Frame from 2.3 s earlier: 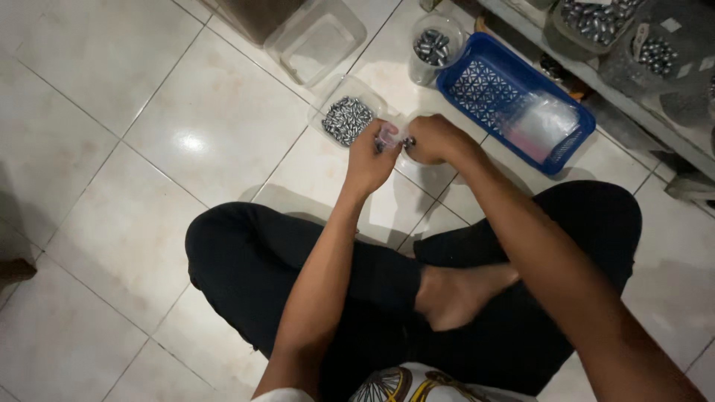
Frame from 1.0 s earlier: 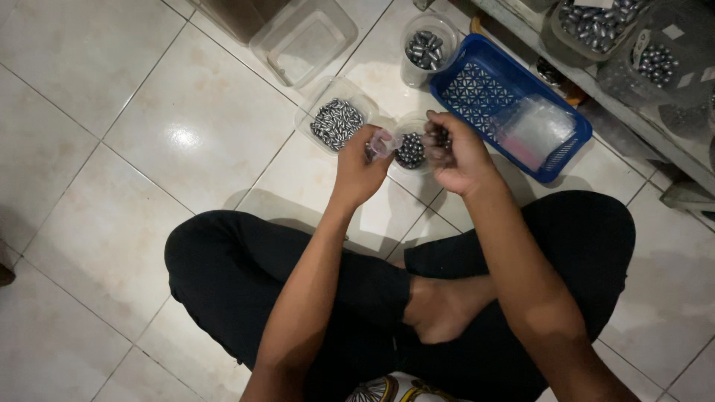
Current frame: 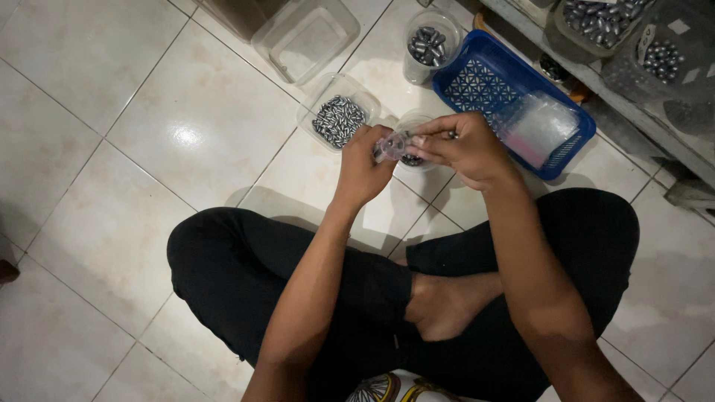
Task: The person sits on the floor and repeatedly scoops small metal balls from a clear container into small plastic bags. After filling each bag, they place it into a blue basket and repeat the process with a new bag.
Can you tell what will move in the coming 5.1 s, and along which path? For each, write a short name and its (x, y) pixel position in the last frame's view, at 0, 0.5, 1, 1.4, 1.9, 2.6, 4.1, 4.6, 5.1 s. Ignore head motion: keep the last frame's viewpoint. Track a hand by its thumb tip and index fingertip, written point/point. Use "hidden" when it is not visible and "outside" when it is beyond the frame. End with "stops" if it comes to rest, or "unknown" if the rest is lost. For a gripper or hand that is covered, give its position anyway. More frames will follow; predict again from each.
small clear plastic bag: (389, 147) (385, 146) (384, 148) (385, 149) (384, 150) (384, 150) (385, 148) (379, 140) (368, 143)
handful of small metal balls: (448, 135) (441, 137) (411, 142) (408, 143) (432, 149) (420, 146) hidden hidden hidden
left hand: (397, 150)/(394, 141) (400, 152)/(394, 142) (402, 153)/(388, 142) (400, 155)/(390, 143) (400, 154)/(391, 143) (402, 153)/(393, 144) (398, 151)/(392, 143) (401, 151)/(390, 123) (361, 117)/(376, 126)
right hand: (415, 143)/(412, 131) (413, 142)/(409, 132) (406, 145)/(404, 135) (408, 143)/(404, 137) (421, 138)/(405, 134) (425, 134)/(411, 132) (429, 145)/(405, 118) (440, 130)/(417, 112) (407, 152)/(412, 146)

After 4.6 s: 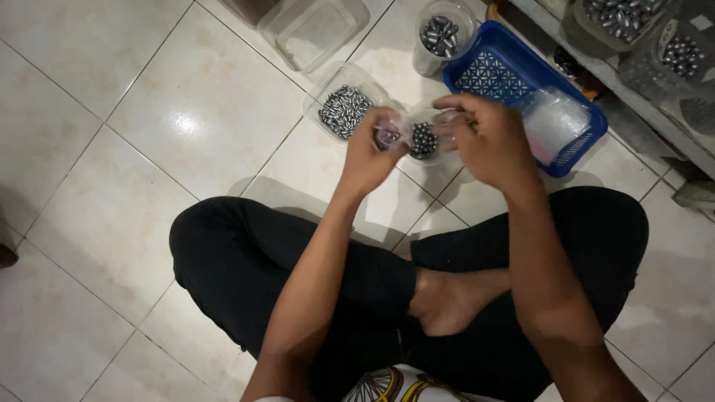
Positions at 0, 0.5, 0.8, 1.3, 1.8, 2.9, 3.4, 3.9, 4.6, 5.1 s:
handful of small metal balls: hidden hidden hidden (410, 143) (448, 137) (433, 137) (428, 141) (448, 136) (435, 143) (456, 132)
left hand: (410, 145)/(399, 115) (370, 108)/(385, 118) (377, 111)/(386, 118) (404, 134)/(387, 116) (401, 147)/(400, 126) (407, 148)/(400, 135) stops
right hand: (452, 123)/(429, 104) (415, 146)/(420, 140) (415, 149)/(419, 139) (414, 144)/(410, 148) (442, 119)/(435, 120) (432, 130)/(418, 124) (421, 128)/(415, 128) (416, 143)/(413, 129) (421, 133)/(413, 132) (426, 134)/(420, 127)

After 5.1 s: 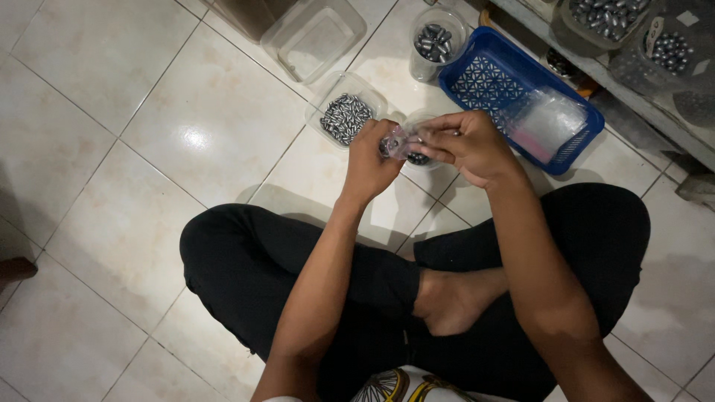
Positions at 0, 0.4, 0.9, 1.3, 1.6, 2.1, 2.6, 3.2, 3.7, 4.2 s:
small clear plastic bag: (393, 144) (394, 145) (394, 145) (394, 144) (394, 142) (393, 143) (395, 144) (404, 147) (467, 137) (503, 72)
handful of small metal balls: (451, 133) (451, 135) (451, 136) (442, 134) (417, 139) (417, 140) hidden hidden hidden hidden
left hand: (408, 149)/(399, 137) (407, 148)/(400, 136) (408, 148)/(400, 137) (408, 147)/(399, 137) (408, 148)/(399, 137) (409, 147)/(399, 136) (407, 148)/(398, 135) (375, 140)/(394, 124) (466, 126)/(474, 118) (518, 99)/(505, 61)
right hand: (423, 136)/(417, 129) (418, 143)/(415, 134) (418, 144)/(413, 134) (428, 140)/(415, 125) (427, 140)/(412, 128) (435, 142)/(412, 117) (416, 138)/(401, 116) (425, 156)/(424, 128) (498, 138)/(497, 123) (536, 48)/(527, 39)

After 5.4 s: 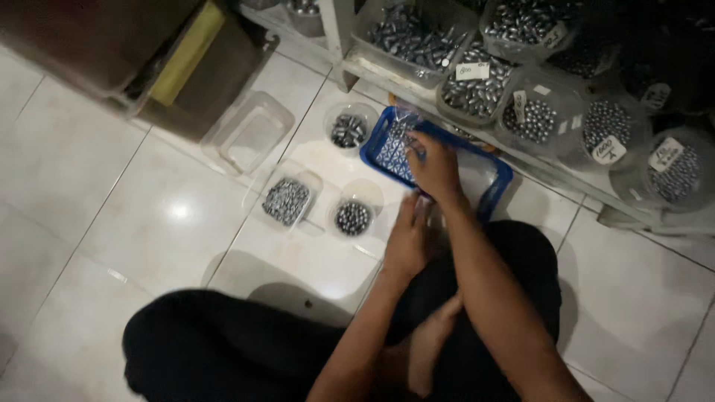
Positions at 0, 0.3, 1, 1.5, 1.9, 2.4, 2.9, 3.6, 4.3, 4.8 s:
small clear plastic bag: hidden hidden hidden (470, 185) (470, 198) (472, 204) (466, 215) (394, 246) (344, 259) (307, 240)
left hand: (431, 231)/(428, 199) (445, 320)/(444, 307) (413, 395)/(411, 360) (446, 262)/(448, 247) (469, 202)/(470, 193) (464, 199)/(466, 196) (461, 213)/(468, 208) (393, 256)/(391, 221) (354, 271)/(339, 217) (323, 243)/(311, 208)
right hand: (408, 151)/(406, 133) (385, 206)/(377, 197) (463, 210)/(457, 196) (463, 194)/(456, 194) (485, 200)/(481, 190) (485, 203)/(479, 196) (478, 213)/(469, 208) (415, 245)/(398, 237) (346, 270)/(348, 267) (306, 247)/(312, 251)

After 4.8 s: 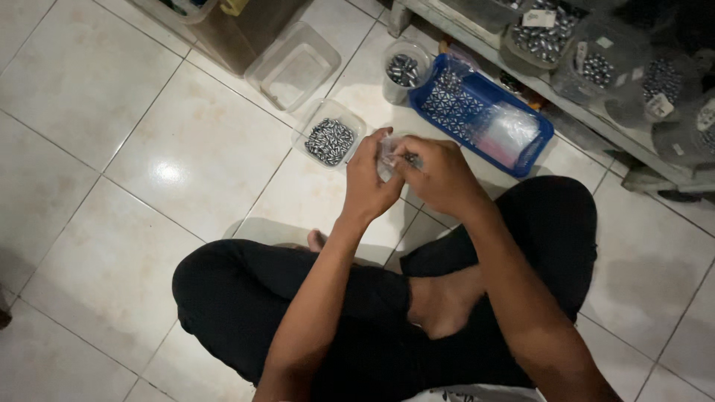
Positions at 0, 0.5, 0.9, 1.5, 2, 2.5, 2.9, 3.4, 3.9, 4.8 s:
small clear plastic bag: (389, 155) (367, 147) (367, 149) (369, 150) (367, 152) (375, 152) stops
handful of small metal balls: hidden hidden hidden hidden (395, 152) (409, 147) (404, 148) (420, 141) stops
left hand: (398, 163)/(390, 126) (377, 151)/(375, 122) (378, 150)/(375, 125) (379, 153)/(376, 127) (379, 161)/(369, 132) (385, 162)/(377, 134) (386, 161)/(388, 138) (392, 157)/(385, 138) stops
right hand: (395, 157)/(398, 163) (393, 162)/(393, 157) (392, 156)/(397, 159) (388, 167)/(392, 166) (392, 157)/(392, 155) (407, 133)/(399, 136) (395, 146)/(389, 140) (394, 148)/(393, 140) (392, 149)/(393, 141) (396, 144)/(394, 139)

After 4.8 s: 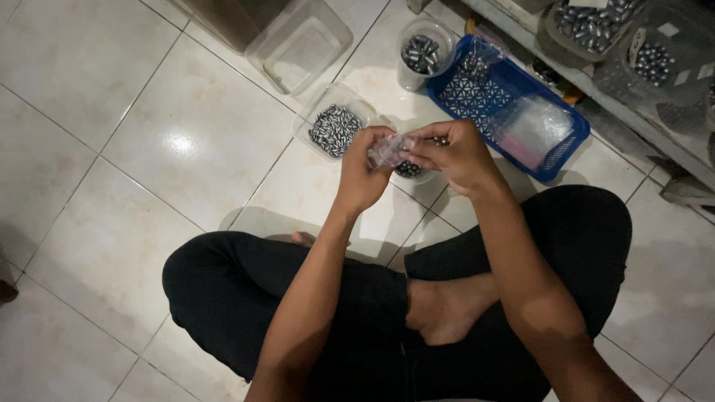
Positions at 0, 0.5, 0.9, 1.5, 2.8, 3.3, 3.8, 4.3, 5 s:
left hand: (403, 156)/(393, 133) (404, 157)/(394, 135) (401, 160)/(392, 139) (398, 159)/(395, 140) (388, 157)/(383, 135) (388, 158)/(385, 136) (388, 154)/(382, 135) (388, 159)/(383, 151) (396, 163)/(385, 150)
right hand: (406, 144)/(404, 138) (406, 152)/(402, 138) (407, 156)/(395, 143) (407, 154)/(398, 137) (404, 164)/(406, 164) (394, 162)/(402, 169) (397, 149)/(391, 159) (409, 155)/(405, 144) (407, 152)/(405, 138)

